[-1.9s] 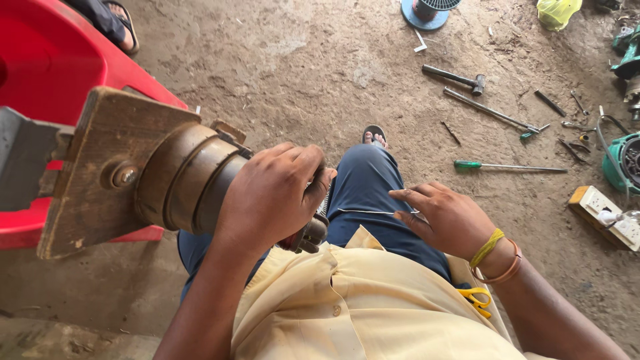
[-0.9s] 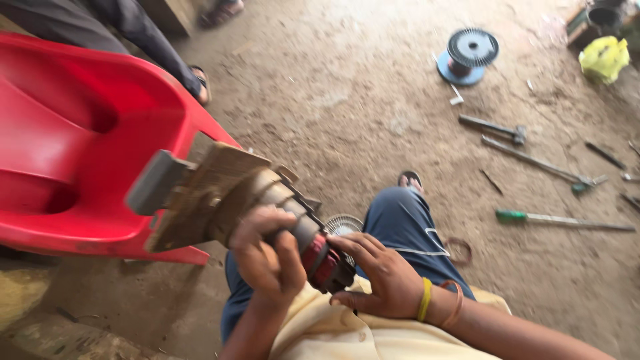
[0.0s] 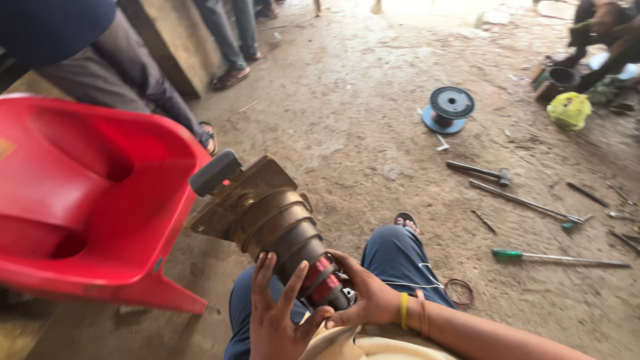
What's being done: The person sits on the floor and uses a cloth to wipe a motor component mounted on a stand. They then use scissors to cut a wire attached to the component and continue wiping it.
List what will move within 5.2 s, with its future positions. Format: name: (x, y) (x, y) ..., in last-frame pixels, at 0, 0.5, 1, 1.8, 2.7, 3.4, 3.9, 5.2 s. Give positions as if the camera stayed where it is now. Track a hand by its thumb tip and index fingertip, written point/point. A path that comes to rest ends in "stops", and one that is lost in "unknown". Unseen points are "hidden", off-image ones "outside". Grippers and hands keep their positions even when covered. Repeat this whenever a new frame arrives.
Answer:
red copper wire coil: (319, 280) (314, 268) (313, 269) (316, 274) (323, 242) (321, 247) (325, 245) (316, 239)
stepped cone winding form with base plate: (272, 222) (276, 211) (281, 206) (286, 208) (301, 181) (299, 185) (303, 183) (296, 175)
left hand: (332, 311)/(301, 264) (325, 288)/(303, 249) (323, 290)/(303, 250) (322, 292)/(305, 252) (334, 282)/(295, 235) (333, 287)/(291, 237) (335, 284)/(295, 235) (327, 284)/(286, 232)
right hand: (334, 326)/(327, 251) (338, 270)/(332, 259) (338, 276)/(337, 275) (330, 323)/(334, 232) (344, 287)/(350, 207) (343, 294)/(349, 210) (345, 292)/(353, 210) (338, 289)/(341, 202)

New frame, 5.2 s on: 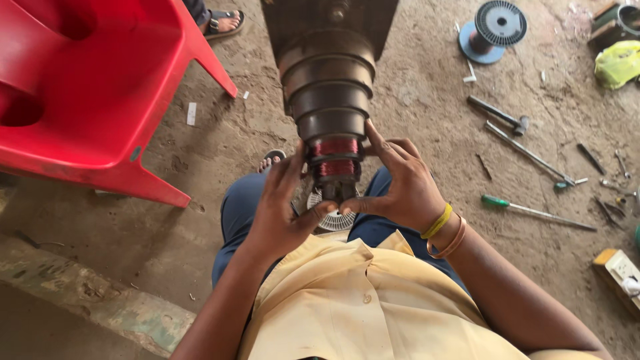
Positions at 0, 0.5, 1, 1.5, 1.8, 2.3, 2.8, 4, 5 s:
red copper wire coil: (334, 158) (328, 160) (326, 159) (326, 161) (326, 163) (324, 166) (324, 164) (326, 164) (329, 173)
stepped cone winding form with base plate: (328, 70) (320, 71) (319, 70) (319, 72) (313, 73) (317, 77) stops
right hand: (346, 216)/(370, 119) (340, 221)/(362, 117) (340, 220)/(362, 117) (340, 221)/(360, 118) (340, 220)/(358, 118) (338, 219)/(358, 118) (335, 221)/(356, 119) (338, 215)/(358, 115) (338, 215)/(353, 124)

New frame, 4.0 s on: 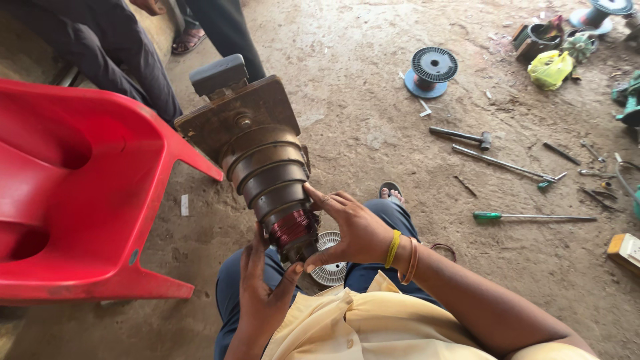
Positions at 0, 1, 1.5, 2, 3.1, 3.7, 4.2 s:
red copper wire coil: (291, 228) (296, 235) (297, 234) (299, 237) stops

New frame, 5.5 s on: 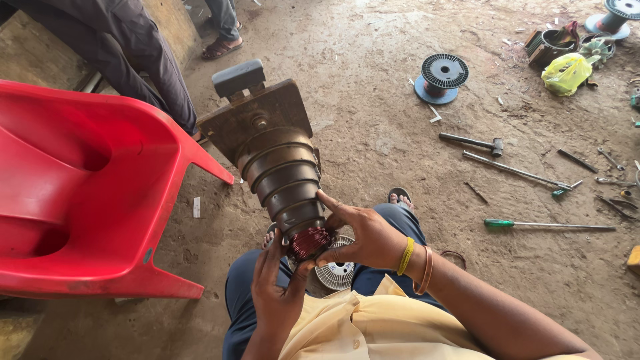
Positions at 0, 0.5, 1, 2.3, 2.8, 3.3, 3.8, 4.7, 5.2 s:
red copper wire coil: (310, 242) (312, 242) (311, 243) (312, 247) (309, 245) (307, 243) (305, 246) (304, 239) (285, 269)
stepped cone winding form with base plate: (277, 159) (278, 159) (278, 161) (273, 155) (270, 151) (273, 149) (300, 141) (300, 135) (299, 134)
left hand: (310, 262)/(276, 230) (312, 262)/(277, 230) (311, 261)/(276, 230) (307, 261)/(278, 231) (307, 256)/(285, 231) (304, 253)/(284, 230) (296, 252)/(281, 231) (286, 250)/(275, 232) (272, 272)/(269, 253)
right hand: (324, 265)/(319, 189) (324, 264)/(320, 189) (324, 265)/(319, 189) (321, 264)/(318, 186) (315, 224)/(315, 185) (272, 213)/(310, 147) (257, 211)/(272, 198) (249, 201)/(274, 194) (248, 198)/(269, 191)

